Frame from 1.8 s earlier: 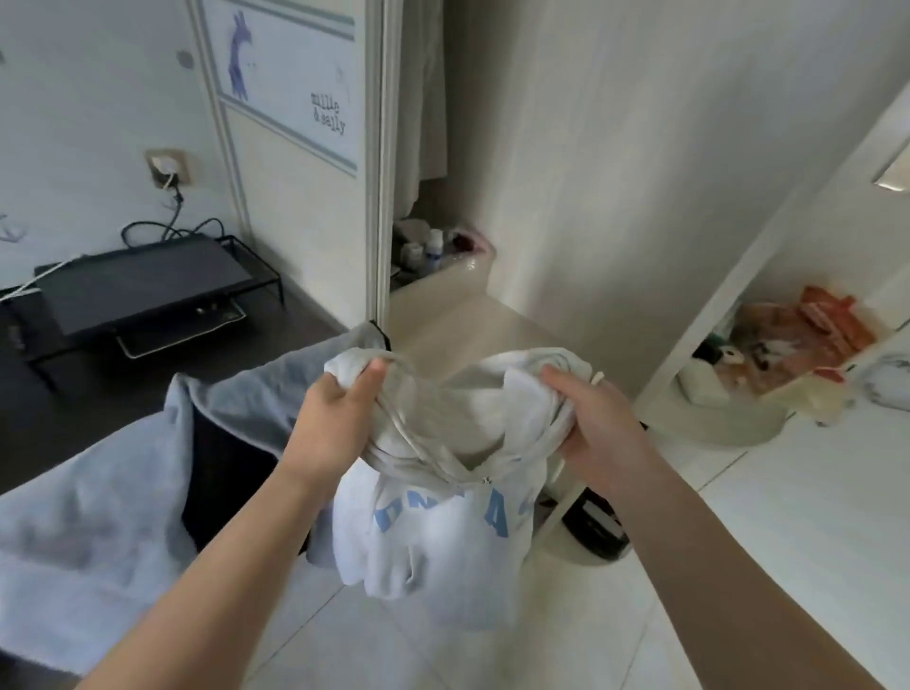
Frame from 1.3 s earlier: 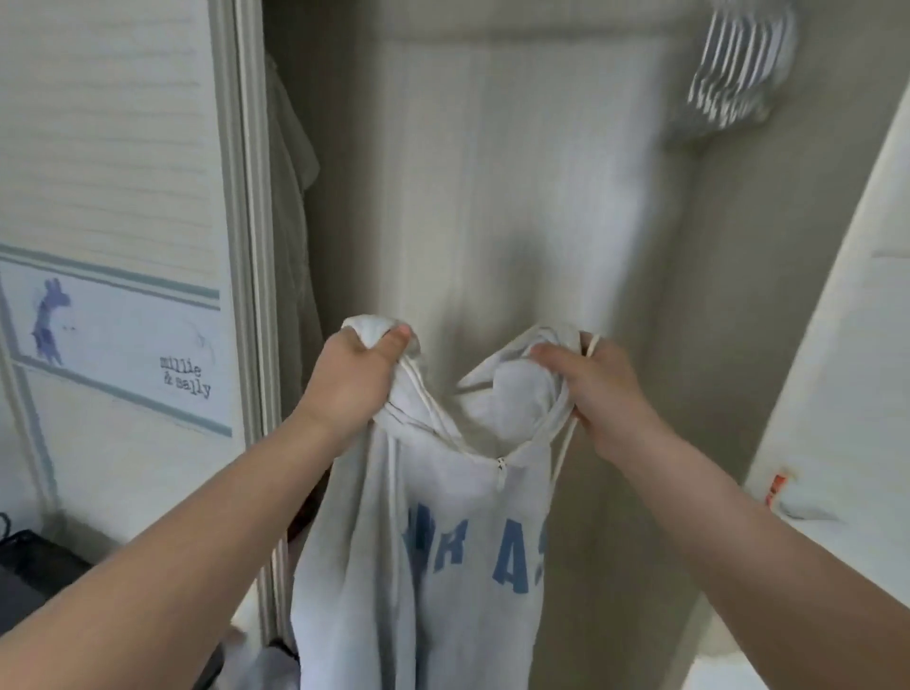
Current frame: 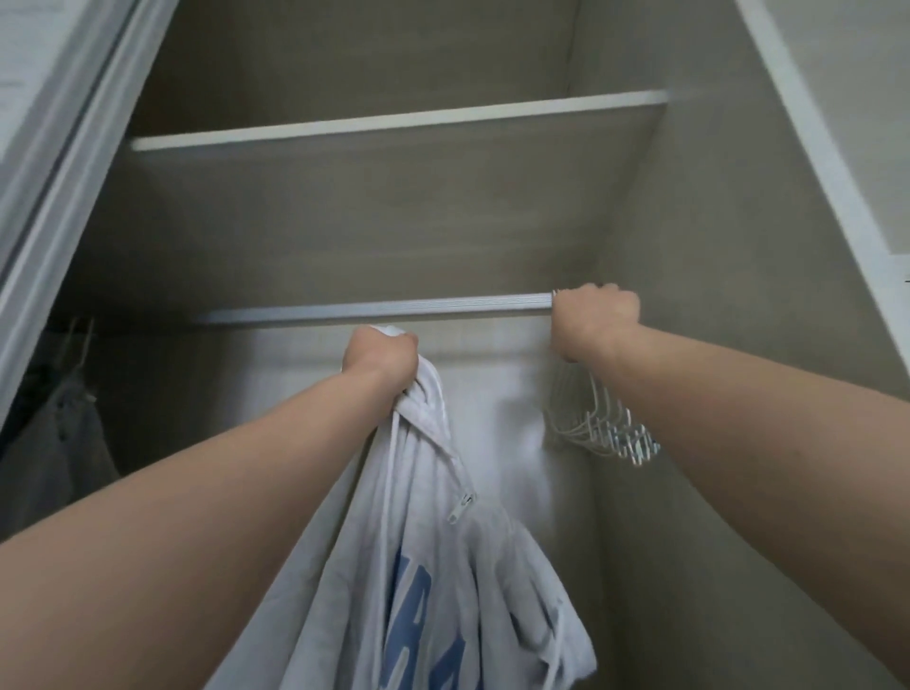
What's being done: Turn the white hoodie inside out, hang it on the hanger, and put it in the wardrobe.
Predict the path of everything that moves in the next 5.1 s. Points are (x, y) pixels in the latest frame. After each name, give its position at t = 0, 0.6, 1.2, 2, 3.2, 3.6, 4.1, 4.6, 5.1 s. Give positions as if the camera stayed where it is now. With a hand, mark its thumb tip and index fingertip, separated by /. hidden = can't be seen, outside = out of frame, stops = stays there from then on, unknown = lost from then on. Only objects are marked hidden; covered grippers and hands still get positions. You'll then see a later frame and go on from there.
white zip hoodie with blue letters: (419, 555) (393, 555) (276, 575) hidden hidden hidden hidden hidden hidden
white wire hanger: hidden (556, 382) (516, 356) (270, 265) hidden hidden hidden hidden hidden
left hand: (412, 338)/(400, 349) (400, 340)/(387, 351) (277, 279)/(263, 295) unknown
right hand: (571, 330)/(567, 308) (589, 334)/(583, 325) (539, 348)/(533, 333) (306, 17)/(228, 54) unknown

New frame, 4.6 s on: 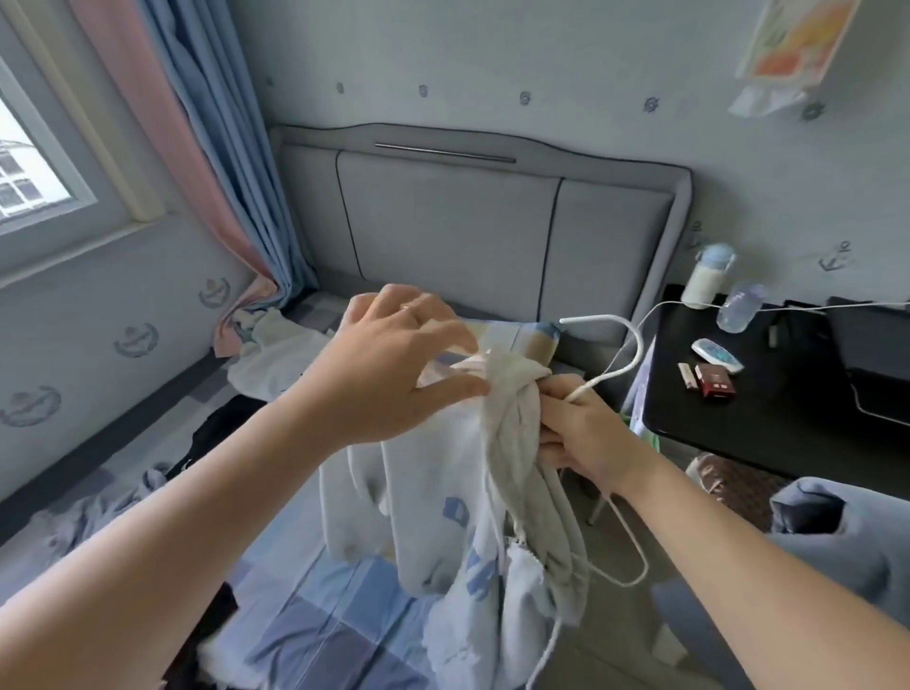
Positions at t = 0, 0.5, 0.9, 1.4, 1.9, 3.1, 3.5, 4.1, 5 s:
white zip hoodie with blue letters: (455, 505) (411, 542) (419, 553) (416, 529) (379, 570) (463, 540) (384, 472) (252, 521) (321, 488)
white wire hanger: (569, 448) (505, 447) (460, 432) (430, 389) (383, 435) (484, 432) (395, 308) (266, 385) (230, 340)
left hand: (490, 377)/(475, 358) (421, 427)/(396, 436) (425, 420)/(402, 448) (388, 411)/(364, 451) (334, 448)/(332, 468) (298, 410)/(301, 421) (181, 310)/(187, 321) (169, 386)/(172, 401) (135, 391)/(155, 397)
right hand: (511, 394)/(527, 424) (543, 421)/(538, 451) (508, 426)/(495, 435) (449, 494)/(452, 488) (526, 548)/(533, 540) (501, 446)/(506, 449) (386, 293)/(425, 336) (294, 317)/(358, 304) (367, 313)/(379, 245)

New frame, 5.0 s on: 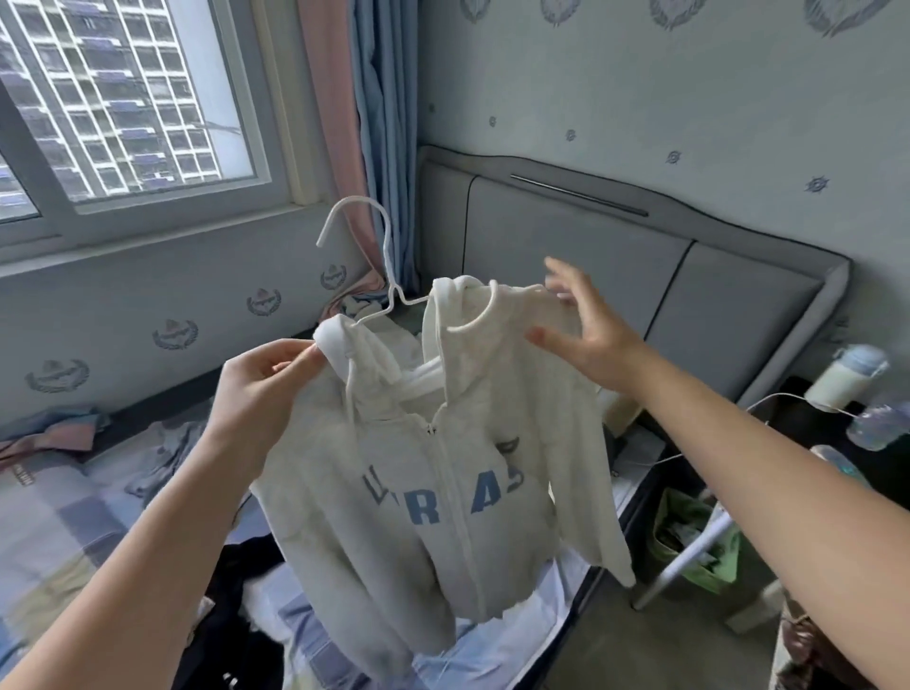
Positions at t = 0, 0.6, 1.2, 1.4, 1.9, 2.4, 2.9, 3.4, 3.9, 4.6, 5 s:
white zip hoodie with blue letters: (441, 469) (434, 444) (451, 517) (444, 510) (523, 541) (730, 619) outside hidden hidden hidden hidden
white wire hanger: (401, 320) (384, 301) (475, 370) (483, 372) (569, 411) (841, 514) outside hidden hidden hidden hidden
left hand: (328, 342)/(332, 351) (302, 323)/(310, 326) (359, 352)/(367, 365) (337, 309)/(349, 316) (501, 410)/(489, 377) (756, 473)/(724, 440) outside unknown
right hand: (518, 325)/(537, 268) (596, 308)/(595, 304) (495, 362)/(506, 386) (508, 380)/(540, 410) (597, 425)/(619, 466) outside unknown

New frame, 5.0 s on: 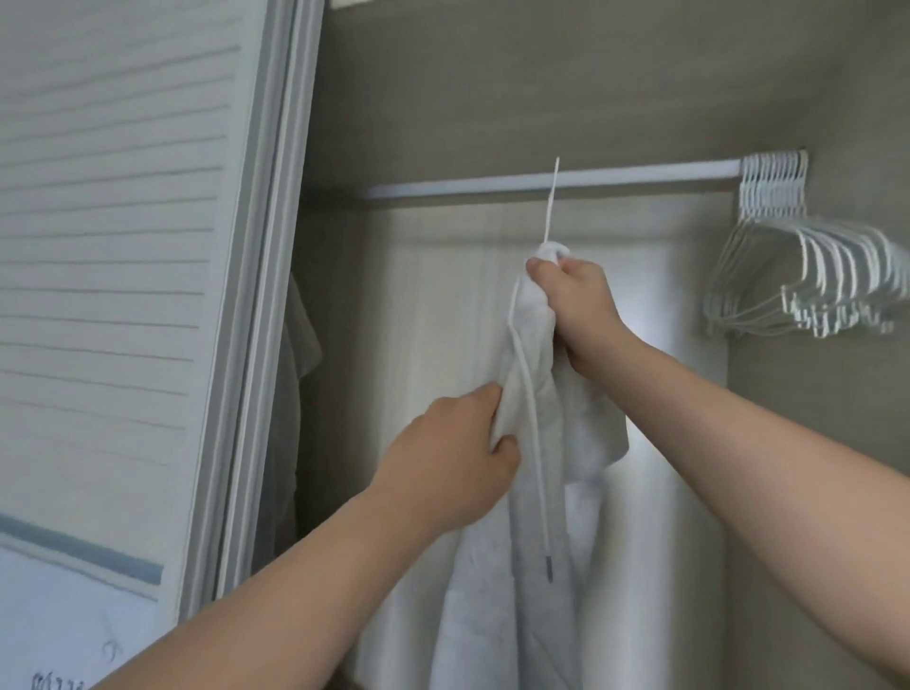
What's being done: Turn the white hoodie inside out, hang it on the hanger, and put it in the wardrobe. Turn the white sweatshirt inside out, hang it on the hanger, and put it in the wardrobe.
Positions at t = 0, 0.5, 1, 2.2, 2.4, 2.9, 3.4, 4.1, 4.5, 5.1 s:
white zip hoodie with blue letters: (529, 477) (537, 372) (539, 382) (469, 411) (441, 412) (352, 406) (300, 409) (327, 472) (327, 472) hidden
white wire hanger: (547, 253) (555, 218) (557, 235) (492, 231) (444, 235) (359, 243) (318, 246) (348, 246) hidden hidden
left hand: (512, 430)/(497, 436) (499, 343)/(492, 343) (501, 369)/(494, 365) (438, 398)/(444, 378) (408, 391)/(416, 375) (327, 381)/(332, 363) (286, 375)/(284, 369) (303, 521)/(268, 438) unknown
right hand: (530, 267)/(535, 282) (543, 225)/(547, 233) (545, 240)/(558, 251) (496, 274)/(500, 272) (463, 279)/(453, 259) (377, 296)/(366, 279) (325, 293)/(323, 274) (330, 417)/(332, 359) unknown

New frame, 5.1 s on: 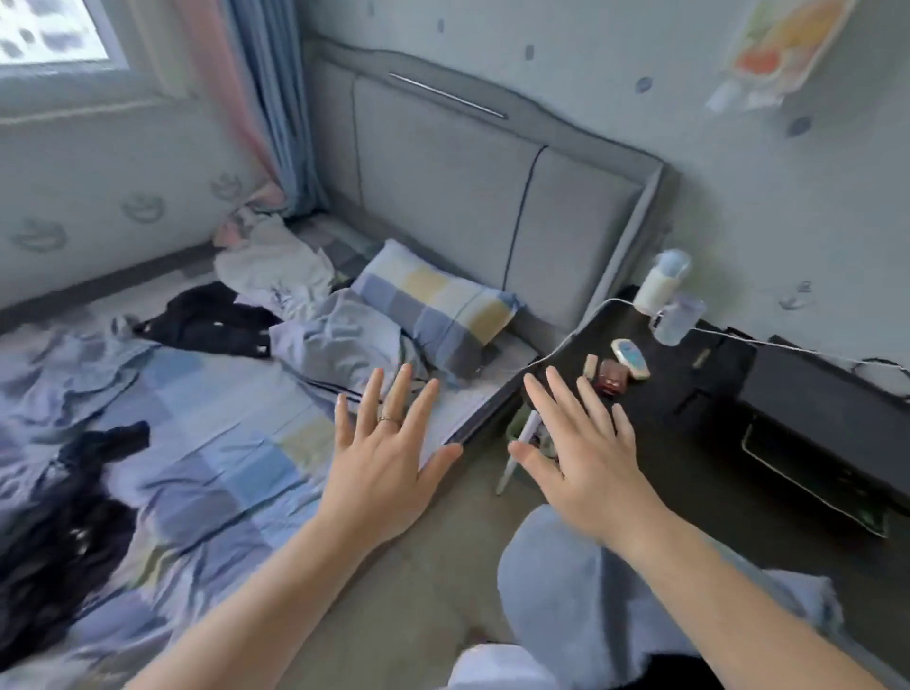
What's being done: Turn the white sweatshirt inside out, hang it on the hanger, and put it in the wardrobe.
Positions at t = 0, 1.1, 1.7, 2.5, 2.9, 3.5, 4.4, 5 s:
white sweatshirt with black script: (274, 266) (274, 266) (274, 266) (275, 282) (273, 284) (250, 276) (292, 311) (254, 304)
left hand: (455, 439)/(432, 376) (281, 320)/(260, 306) (252, 317)/(244, 308) (250, 303)/(247, 304) (246, 308)/(248, 309) (261, 313)/(259, 313) (255, 275)/(267, 280) (202, 245)/(219, 232)
right hand: (520, 437)/(529, 372) (331, 303)/(333, 279) (277, 303)/(283, 286) (265, 302)/(270, 301) (263, 300)/(268, 309) (272, 292)/(276, 304) (328, 275)/(332, 268) (289, 337)/(298, 363)

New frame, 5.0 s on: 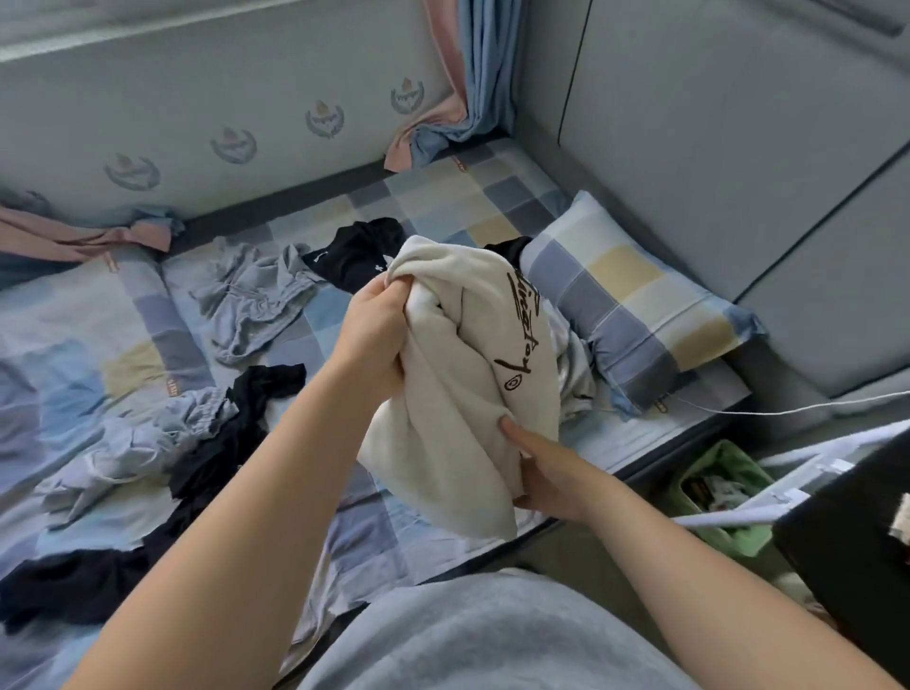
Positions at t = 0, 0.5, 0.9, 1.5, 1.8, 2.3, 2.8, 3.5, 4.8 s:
white sweatshirt with black script: (462, 384) (379, 481) (330, 476) (250, 457) (236, 479) (273, 480) (250, 477) (198, 494) (281, 489)
left hand: (412, 288)/(438, 275) (335, 392)/(328, 382) (345, 467)/(311, 435) (93, 326)/(126, 331) (78, 325)/(104, 328) (178, 367)/(189, 376) (307, 470)/(289, 487) (179, 367)/(188, 374) (270, 426)/(271, 444)
right hand: (493, 421)/(488, 434) (415, 388)/(403, 385) (303, 395)/(278, 375) (253, 321)/(280, 345) (315, 407)/(324, 413) (390, 408)/(376, 421) (299, 356)/(284, 363) (251, 442)/(249, 423) (274, 339)/(269, 323)

